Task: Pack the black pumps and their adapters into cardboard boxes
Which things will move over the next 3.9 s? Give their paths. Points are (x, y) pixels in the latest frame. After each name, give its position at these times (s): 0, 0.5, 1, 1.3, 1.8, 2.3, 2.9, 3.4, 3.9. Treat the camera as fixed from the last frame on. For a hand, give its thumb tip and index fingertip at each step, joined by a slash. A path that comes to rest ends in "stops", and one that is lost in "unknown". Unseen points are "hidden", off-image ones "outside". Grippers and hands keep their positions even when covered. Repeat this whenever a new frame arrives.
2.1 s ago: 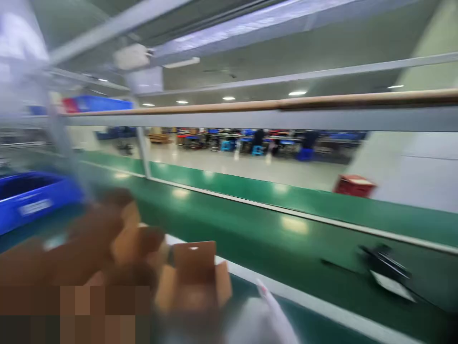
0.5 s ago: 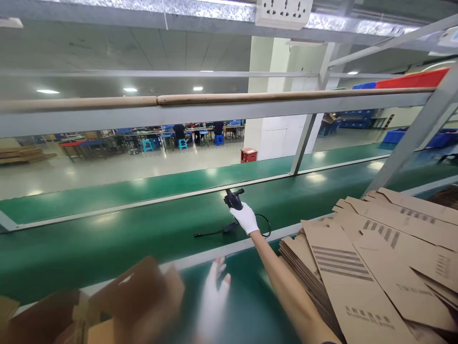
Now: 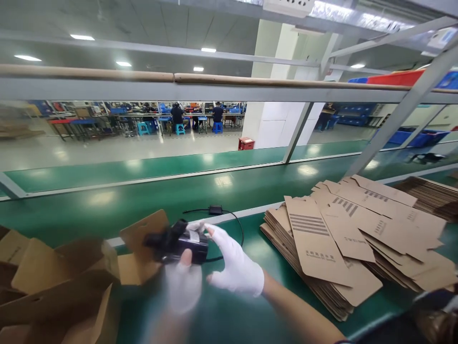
black pump with cord: (179, 244) (71, 281) (203, 281) (172, 259) (105, 274) (143, 273) (157, 267) (178, 263) (177, 272)
black power adapter: (215, 210) (194, 257) (232, 304) (226, 289) (218, 298) (218, 298) (218, 298) (229, 302) (245, 335)
small brown cardboard box: (143, 253) (143, 253) (143, 253) (143, 253) (157, 252) (170, 263) (170, 264) (176, 264) (177, 272)
left hand: (182, 246)/(175, 228) (165, 243)/(140, 224) (207, 307)/(221, 247) (197, 264)/(195, 224) (166, 286)/(163, 271) (171, 295)/(177, 276) (181, 295)/(183, 281) (195, 279)/(185, 251) (192, 284)/(185, 280)
right hand: (209, 273)/(201, 236) (250, 248)/(239, 257) (205, 223)/(202, 224) (206, 247)/(190, 225) (149, 253)/(144, 242) (164, 270)/(171, 268) (165, 272)/(170, 268) (238, 314)/(225, 283) outside

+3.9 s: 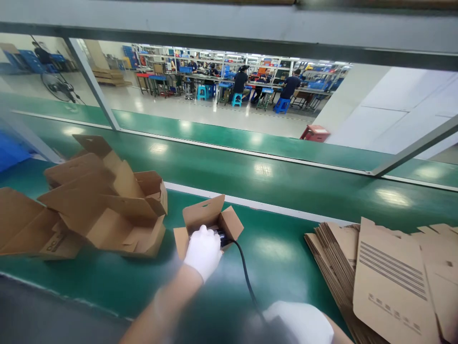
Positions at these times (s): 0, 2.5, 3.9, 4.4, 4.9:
black pump with cord: (220, 238) hidden hidden hidden (207, 138)
black power adapter: (272, 330) (200, 241) hidden hidden hidden
small brown cardboard box: (208, 232) (185, 230) (217, 135) stops
small brown cardboard box: (394, 282) (394, 282) (403, 297) (383, 268) (327, 234)
left hand: (220, 249)/(215, 243) (199, 268)/(213, 254) (240, 195)/(234, 191) unknown

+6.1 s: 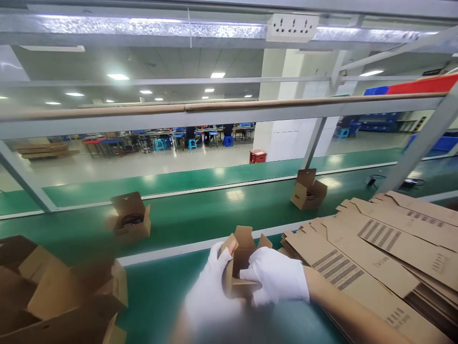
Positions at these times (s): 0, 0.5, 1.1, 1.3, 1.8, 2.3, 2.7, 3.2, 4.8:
small brown cardboard box: (245, 268) (256, 276) (276, 291) (262, 292) (223, 264) (238, 256) (219, 269) (215, 260) (216, 238)
left hand: (241, 307)/(233, 244) (250, 306)/(240, 273) (257, 318)/(251, 270) (255, 312)/(244, 257) unknown
right hand: (249, 305)/(256, 286) (261, 243)/(244, 242) (263, 288)/(247, 262) (256, 297)/(240, 263) (251, 311)/(240, 293) (240, 257)/(237, 256) (235, 246)/(241, 234) (241, 257)/(231, 252) (236, 250)/(228, 254)

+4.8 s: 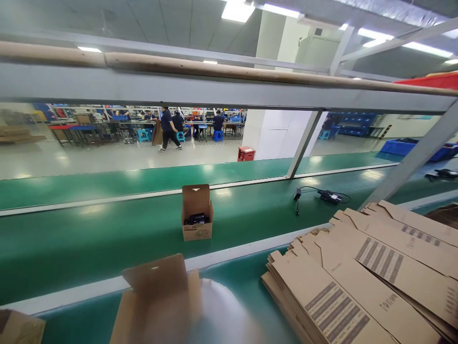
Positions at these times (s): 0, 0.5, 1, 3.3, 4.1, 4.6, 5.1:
black pump with cord: (331, 198) (331, 198) (331, 198) (251, 292) outside outside outside
black power adapter: (298, 195) (298, 195) (298, 195) (266, 216) (240, 326) hidden hidden
right hand: (209, 280)/(199, 283) (205, 282)/(197, 287) (211, 249)/(213, 254) (269, 273)/(257, 263) outside (205, 331)/(201, 318) (215, 339)/(204, 286)

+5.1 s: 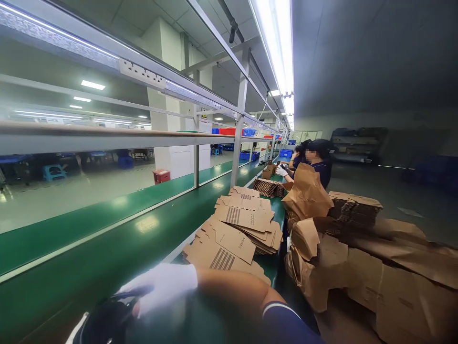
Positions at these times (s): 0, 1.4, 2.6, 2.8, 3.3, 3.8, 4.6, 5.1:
black pump with cord: (111, 323) outside outside outside outside hidden hidden hidden
black power adapter: hidden outside (176, 321) (128, 301) outside outside outside outside
left hand: (174, 250)/(161, 236) outside outside outside outside outside outside outside
right hand: (127, 322)/(112, 300) outside (156, 332)/outside (120, 310)/(115, 307) outside outside outside outside

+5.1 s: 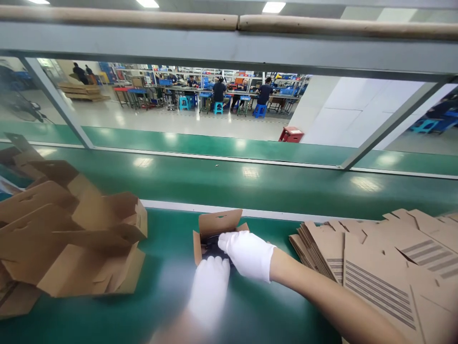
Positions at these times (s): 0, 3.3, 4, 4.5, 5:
small brown cardboard box: (219, 243) (138, 168) stops
small brown cardboard box: (379, 291) (262, 242) (267, 247) (287, 265) (289, 285)
left hand: (216, 267)/(222, 269) (258, 235)/(241, 205) (258, 271)/(264, 225) (272, 285)/(267, 249) (275, 304)/(273, 264)
right hand: (235, 257)/(228, 253) (280, 242)/(280, 222) (262, 271)/(268, 261) (291, 236)/(268, 223) (288, 271)/(272, 242)

